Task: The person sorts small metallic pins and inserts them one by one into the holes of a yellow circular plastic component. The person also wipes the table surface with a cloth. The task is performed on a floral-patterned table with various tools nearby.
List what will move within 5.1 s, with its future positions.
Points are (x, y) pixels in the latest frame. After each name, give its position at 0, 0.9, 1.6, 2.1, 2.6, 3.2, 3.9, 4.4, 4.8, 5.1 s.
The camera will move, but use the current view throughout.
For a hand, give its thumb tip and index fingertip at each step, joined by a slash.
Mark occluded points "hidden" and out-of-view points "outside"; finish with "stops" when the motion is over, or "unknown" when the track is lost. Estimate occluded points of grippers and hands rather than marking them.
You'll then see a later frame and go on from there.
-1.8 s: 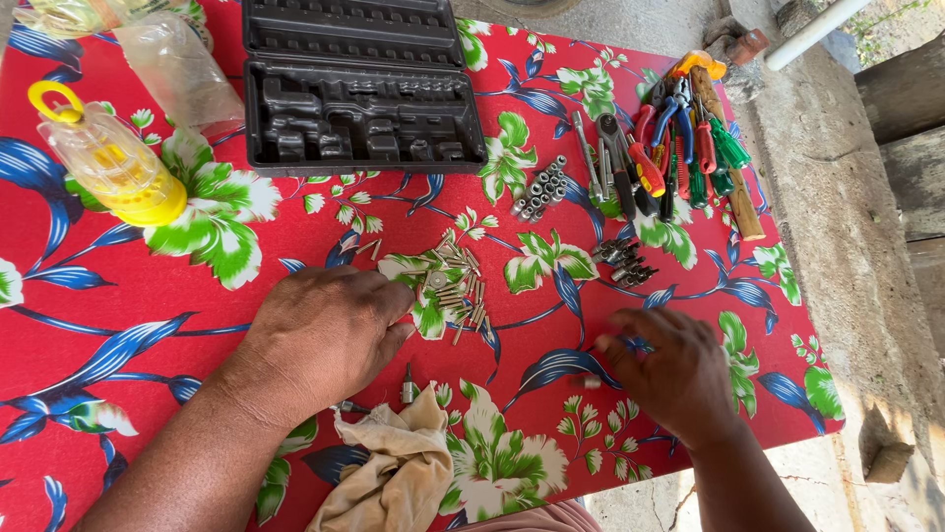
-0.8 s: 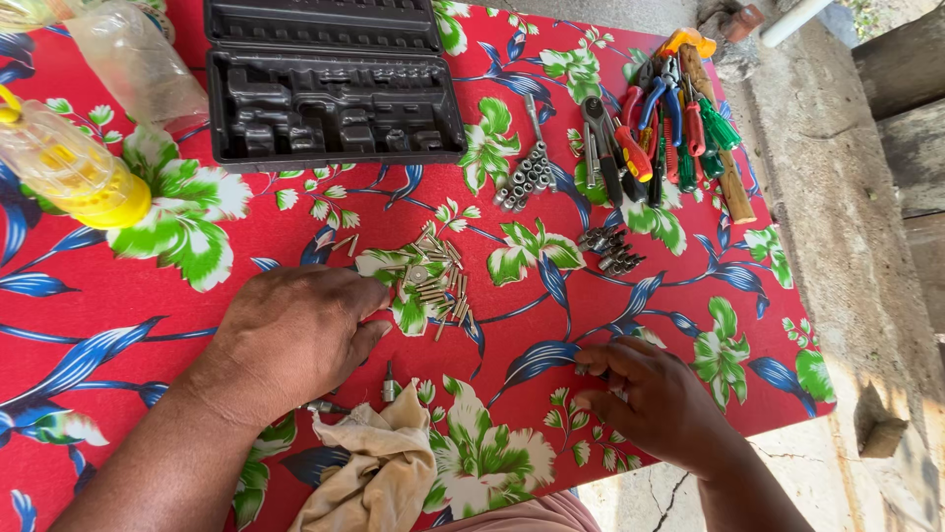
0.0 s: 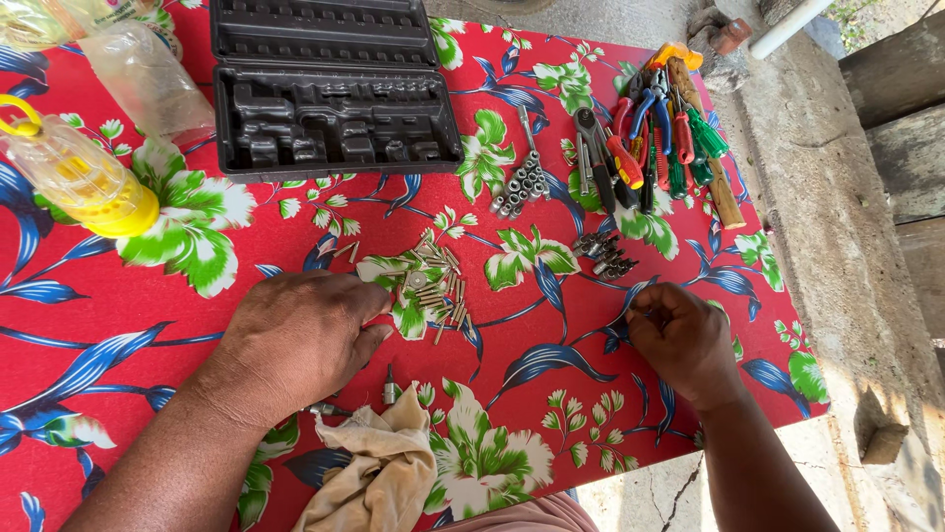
metal socket bit: hidden hidden (330, 391) (358, 364) (470, 419) (645, 276) (627, 256) (606, 266) hidden hidden
left hand: (379, 338)/(382, 300) (380, 338)/(383, 302) (320, 386)/(341, 355) (347, 385)/(362, 364) (455, 435)/(450, 393) (413, 352)/(426, 314) (403, 352)/(416, 312) (394, 343)/(406, 305) (335, 352)/(327, 338) (316, 415)/(320, 353)
right hand: (636, 316)/(639, 306) (630, 291)/(657, 283) (660, 298)/(683, 298) (627, 324)/(631, 321) (475, 434)/(477, 414) (654, 289)/(662, 277) (641, 261)/(630, 247) (640, 264)/(629, 246) (654, 261)/(660, 236) (696, 242)/(715, 232)

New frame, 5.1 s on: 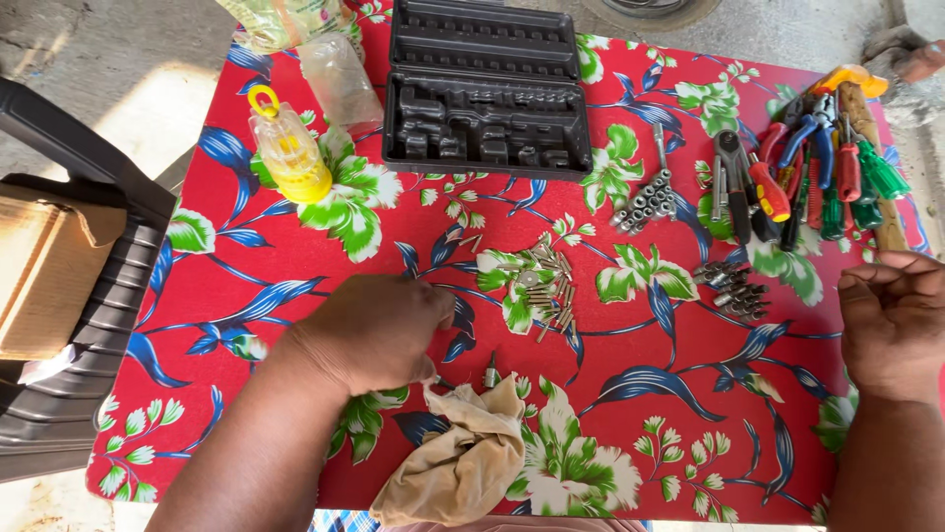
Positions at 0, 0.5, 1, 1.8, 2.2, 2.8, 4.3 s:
metal socket bit: (434, 378) (498, 362) (500, 364) (557, 396) (781, 346) (755, 295) hidden
metal socket bit: (492, 375) (492, 375) (492, 375) (492, 375) (492, 375) (492, 375) (776, 341)
left hand: (429, 376)/(439, 324) (460, 358)/(500, 330) (487, 383)/(521, 353) (567, 426)/(552, 392) (516, 317)/(521, 277) (348, 332)/(335, 297) (526, 424)/(517, 377)
right hand: (850, 283)/(880, 275) (850, 282)/(881, 274) (863, 276)/(892, 276) (560, 416)/(571, 401) (783, 353)/(782, 343) (759, 313)/(782, 285) (781, 354)/(779, 338)

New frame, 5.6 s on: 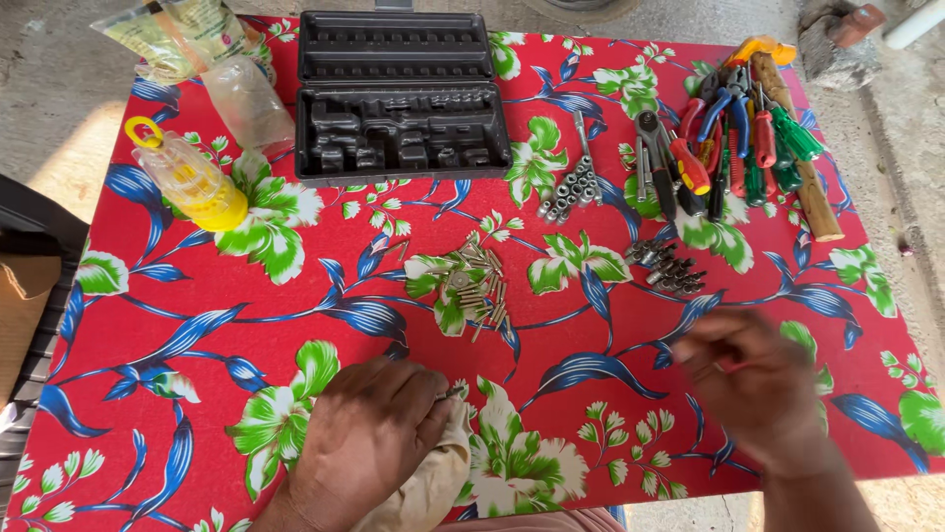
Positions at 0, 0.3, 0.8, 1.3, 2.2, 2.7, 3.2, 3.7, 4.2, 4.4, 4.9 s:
beige cloth: (437, 473) (459, 485) (464, 467) (461, 460) (311, 442) (274, 448) (268, 452) (267, 456) (274, 455) (272, 458) (283, 449)
pile of small metal pins: (478, 285) (478, 285) (478, 285) (478, 285) (478, 285) (470, 297) (474, 316) (478, 334) (481, 351) stops
metal socket bit: (456, 392) (498, 421) (513, 388) (729, 300) hidden hidden hidden hidden hidden hidden hidden
left hand: (446, 405)/(434, 391) (479, 437)/(474, 417) (460, 434)/(468, 390) (455, 423)/(462, 384) (311, 372)/(340, 333) (311, 336)/(305, 325) (315, 336)/(304, 327) (316, 331)/(304, 324) (316, 324)/(305, 316) stops
right hand: (680, 342)/(692, 326) (490, 441)/(497, 408) (530, 396)/(527, 382) (737, 307)/(754, 278) (703, 319)/(722, 297) (464, 357)/(461, 238) (405, 344)/(386, 238) (475, 430)/(455, 316) (453, 413)/(438, 294) (464, 423)/(444, 298) (469, 439)/(443, 315)

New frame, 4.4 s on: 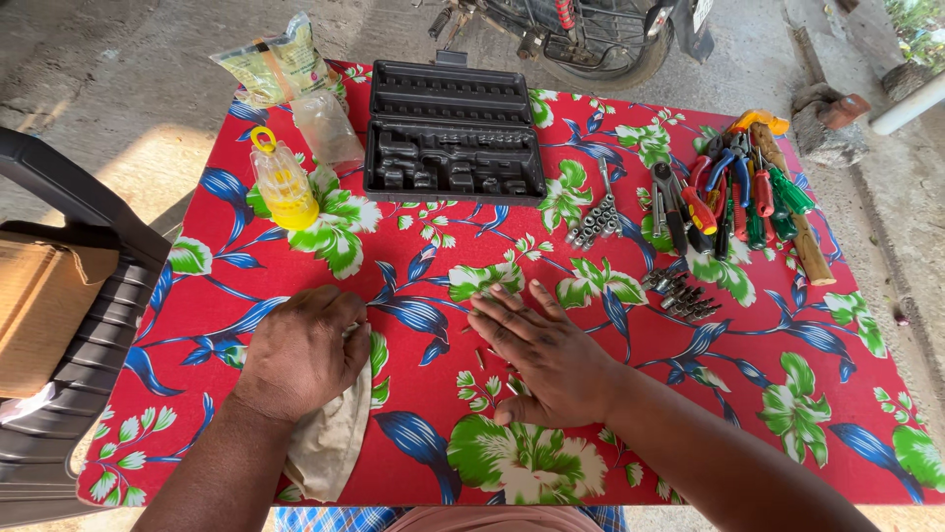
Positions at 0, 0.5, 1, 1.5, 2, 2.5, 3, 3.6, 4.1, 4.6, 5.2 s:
beige cloth: (331, 436) (343, 428) (311, 408) (335, 378) stops
yellow round bit holder: (295, 208) (295, 208) (295, 208) (302, 212) (423, 268) (429, 258) (425, 263) (425, 263) (427, 268) (439, 276) (445, 285)
clear plastic cover with yellow loop: (278, 170) (278, 170) (278, 170) (281, 171) (431, 244) (393, 223) (327, 216) (328, 203) stops
pile of small metal pins: (509, 369) (511, 363) (514, 357) (516, 351) (511, 358) stops
left hand: (363, 327)/(355, 319) (364, 327)/(356, 319) (328, 334)/(313, 307) (311, 195)/(273, 168) (447, 281)/(433, 228) (418, 266)/(397, 200) (359, 243)/(302, 181) (444, 298)/(437, 240) (434, 312)/(434, 218) (446, 307)/(438, 225) (453, 316)/(439, 247)
right hand: (492, 424)/(477, 310) (496, 439)/(476, 325) (495, 439)/(473, 326) (520, 399)/(495, 298) (517, 390)/(492, 307) (521, 386)/(495, 310) (536, 328)/(532, 283) (525, 326)/(508, 316) (519, 340)/(519, 329) (520, 341)/(521, 334) (541, 329)/(540, 315)

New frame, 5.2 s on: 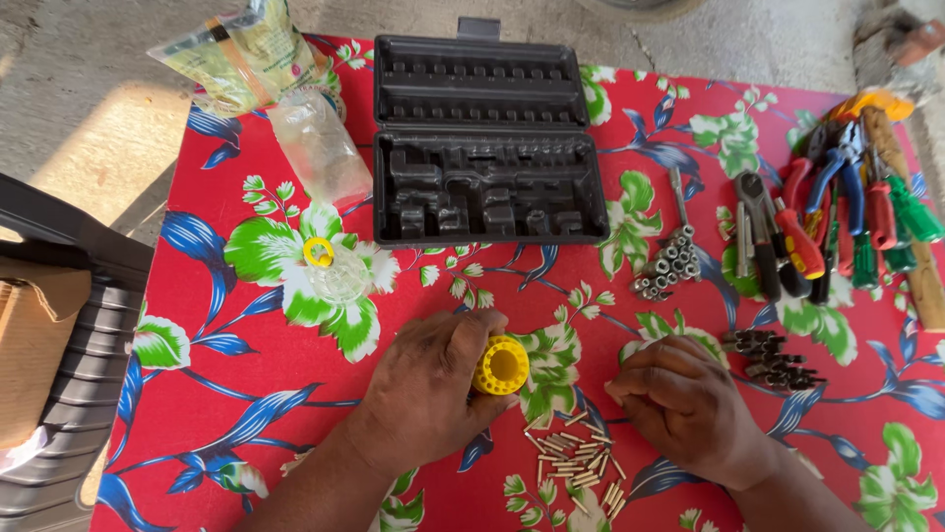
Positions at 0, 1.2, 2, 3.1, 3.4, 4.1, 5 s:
yellow round bit holder: (502, 365) (583, 353) (584, 371) (587, 373) (589, 373) (563, 341) (558, 343)
small metal pin: hidden (640, 367) (623, 380) (620, 375) (616, 373) (592, 337) (583, 342)
left hand: (511, 397)/(494, 317) (577, 387)/(591, 317) (577, 411)/(586, 335) (580, 410)/(580, 333) (580, 412)/(582, 333) (569, 379)/(552, 303) (565, 382)/(551, 304)
right hand: (618, 397)/(619, 385) (627, 377)/(657, 354) (621, 378)/(647, 385) (620, 385)/(636, 381) (619, 382)/(633, 382) (597, 435)/(591, 417) (571, 438)/(579, 431)

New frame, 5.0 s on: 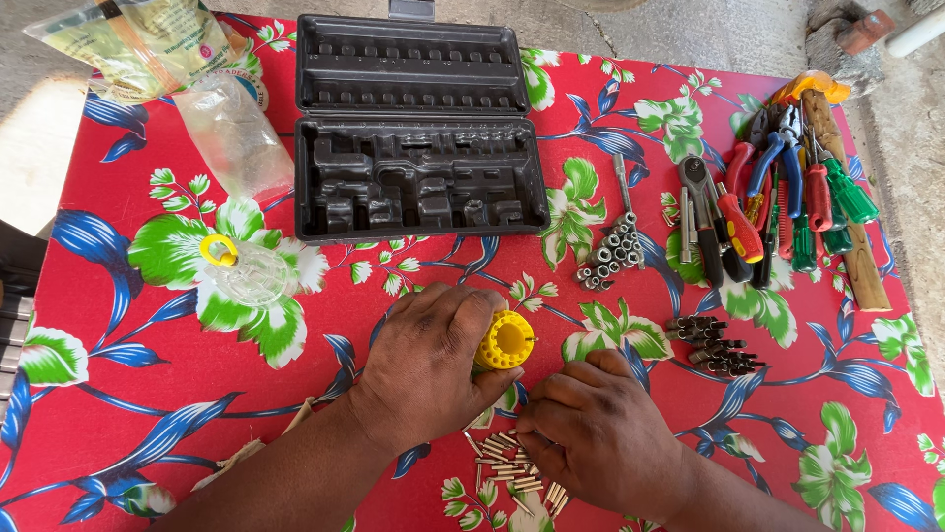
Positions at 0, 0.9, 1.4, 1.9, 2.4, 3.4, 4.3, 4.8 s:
yellow round bit holder: (505, 340) (521, 352) (533, 358) (540, 362) (517, 344) (506, 335) (504, 339) (502, 323)
small metal pin: (530, 338) (548, 345) (556, 351) hidden hidden (529, 329) hidden hidden
small metal pin: hidden (569, 376) (579, 360) (574, 362) (549, 338) (527, 324) hidden hidden
small metal pin: hidden hidden hidden hidden hidden (538, 434) (563, 388) (556, 411)
left hand: (514, 379)/(497, 301) (517, 385)/(519, 316) (523, 392)/(527, 326) (526, 397)/(533, 331) (517, 378)/(507, 311) (510, 373)/(496, 304) (524, 383)/(515, 326) (539, 429)/(548, 411)
right hand: (521, 436)/(529, 428) (563, 381)/(571, 368) (576, 367)/(596, 351) (571, 371)/(594, 350) (565, 388)/(584, 375) (546, 443)/(549, 431) (568, 397)/(572, 369) (553, 424)/(570, 406)

